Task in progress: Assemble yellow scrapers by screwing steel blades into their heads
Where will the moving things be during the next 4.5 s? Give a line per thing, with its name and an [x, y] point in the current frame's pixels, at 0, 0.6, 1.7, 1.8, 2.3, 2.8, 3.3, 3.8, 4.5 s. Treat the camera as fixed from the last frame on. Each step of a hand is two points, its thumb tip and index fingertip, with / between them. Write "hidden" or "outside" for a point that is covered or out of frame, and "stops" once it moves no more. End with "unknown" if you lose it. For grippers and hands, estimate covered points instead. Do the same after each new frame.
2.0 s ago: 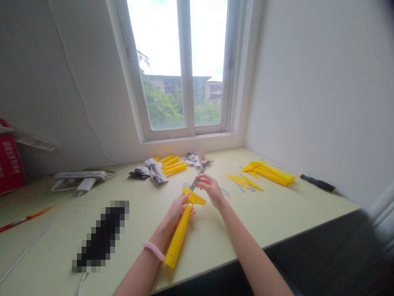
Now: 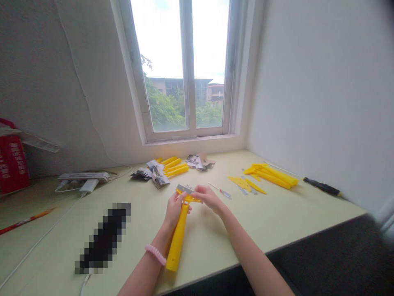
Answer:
steel scraper blade: [187, 191] [187, 191] [204, 184] [204, 185] [189, 193] [188, 194] [187, 194] [182, 191] [184, 192]
left hand: [187, 192]/[187, 192] [185, 190]/[185, 193] [188, 195]/[189, 197] [190, 196]/[192, 199] [194, 198]/[193, 200] [189, 197]/[188, 197] [187, 194]/[187, 198] [179, 190]/[180, 194] [179, 191]/[180, 196]
right hand: [191, 194]/[195, 197] [194, 195]/[192, 193] [206, 177]/[203, 177] [202, 179]/[199, 182] [190, 195]/[193, 196] [193, 196]/[193, 198] [193, 197]/[193, 200] stops

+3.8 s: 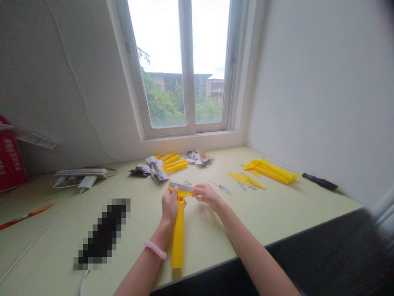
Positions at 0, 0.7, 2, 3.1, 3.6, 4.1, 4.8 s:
yellow blade clamp plate: [236, 178] [236, 178] [236, 178] [236, 174] [200, 175] [184, 186] [181, 190]
right hand: [192, 192]/[193, 194] [194, 191]/[195, 194] [193, 190]/[190, 188] [237, 176]/[234, 172] [204, 172]/[203, 171] [191, 185]/[191, 185] [188, 188]/[186, 190]

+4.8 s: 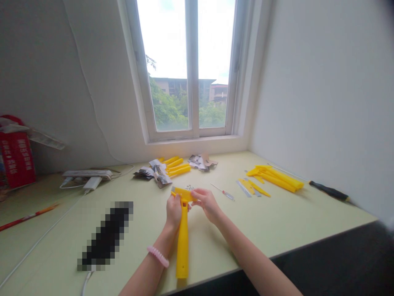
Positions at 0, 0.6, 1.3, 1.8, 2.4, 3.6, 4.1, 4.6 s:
yellow scraper handle: [183, 235] [184, 235] [188, 236] [190, 236] [186, 238] [191, 231] [185, 232] [185, 233]
steel scraper blade: [181, 192] hidden hidden hidden hidden [190, 187] stops
left hand: [181, 192]/[184, 195] [178, 189]/[186, 193] [174, 193]/[179, 194] [173, 192]/[179, 193] [173, 195]/[178, 194] [185, 190]/[186, 190] [192, 194]/[191, 196] [193, 195]/[192, 194]
right hand: [191, 192]/[189, 194] [192, 192]/[189, 196] [190, 194]/[188, 194] [191, 192]/[188, 192] [190, 194]/[192, 198] [194, 189]/[197, 192] [193, 191]/[197, 192] [193, 192]/[193, 193]

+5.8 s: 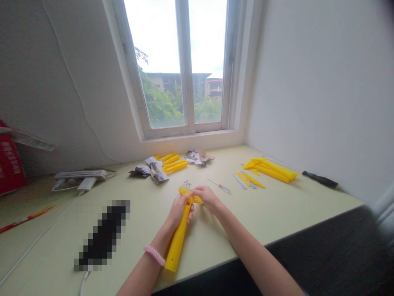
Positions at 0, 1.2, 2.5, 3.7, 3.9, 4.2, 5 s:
yellow blade clamp plate: [190, 196] [184, 194] [194, 200] [183, 194] stops
left hand: [190, 194]/[192, 196] [184, 193]/[184, 193] [192, 199]/[196, 195] unknown
right hand: [192, 194]/[192, 197] [195, 184]/[195, 184] [188, 194]/[187, 189] [194, 184]/[192, 185] [195, 187]/[194, 187] [193, 195]/[191, 194] [190, 194]/[190, 193]

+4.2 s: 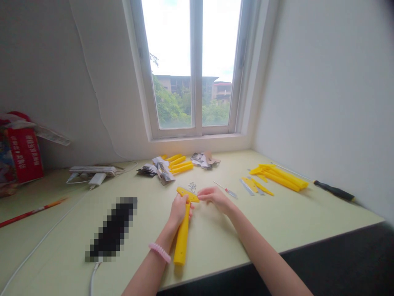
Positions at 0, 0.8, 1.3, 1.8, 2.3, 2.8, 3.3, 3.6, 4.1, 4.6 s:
yellow scraper handle: [183, 228] [184, 229] [184, 230] [184, 229] [187, 227] [193, 205] [194, 203] [194, 201] [181, 203] [180, 205]
yellow blade clamp plate: [188, 195] [191, 195] [192, 196] [192, 195] [194, 194] [194, 194] [194, 193] [194, 192] [181, 174] [184, 178]
left hand: [188, 194]/[188, 195] [191, 194]/[191, 194] [191, 194]/[192, 194] [191, 194]/[193, 195] [190, 196]/[182, 187] [193, 212]/[201, 196] [192, 208]/[202, 195] [192, 207]/[201, 195] [187, 186]/[181, 174] [186, 189]/[178, 179]
right hand: [200, 197]/[198, 196] [197, 196]/[197, 195] [198, 198]/[198, 199] [198, 199]/[199, 200] [201, 197]/[202, 197] [202, 197]/[203, 198] [203, 196]/[203, 196] [202, 193]/[203, 193] [203, 193]/[199, 191] [195, 186]/[196, 188]

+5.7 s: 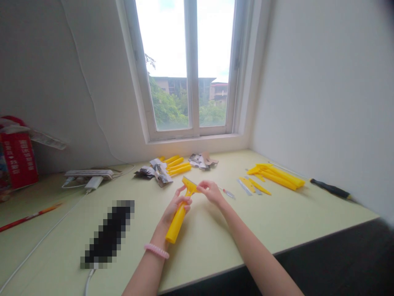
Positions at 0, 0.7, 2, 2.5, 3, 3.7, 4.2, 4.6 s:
small clear-handled screwdriver: [227, 192] [227, 192] [225, 180] [214, 188] [214, 186] [215, 187] stops
right hand: [198, 187]/[198, 190] [198, 186]/[199, 187] [229, 180]/[227, 181] [220, 188]/[216, 187] [219, 188]/[215, 187] [222, 186]/[217, 185] [220, 189]/[218, 189] [220, 188]/[220, 189]

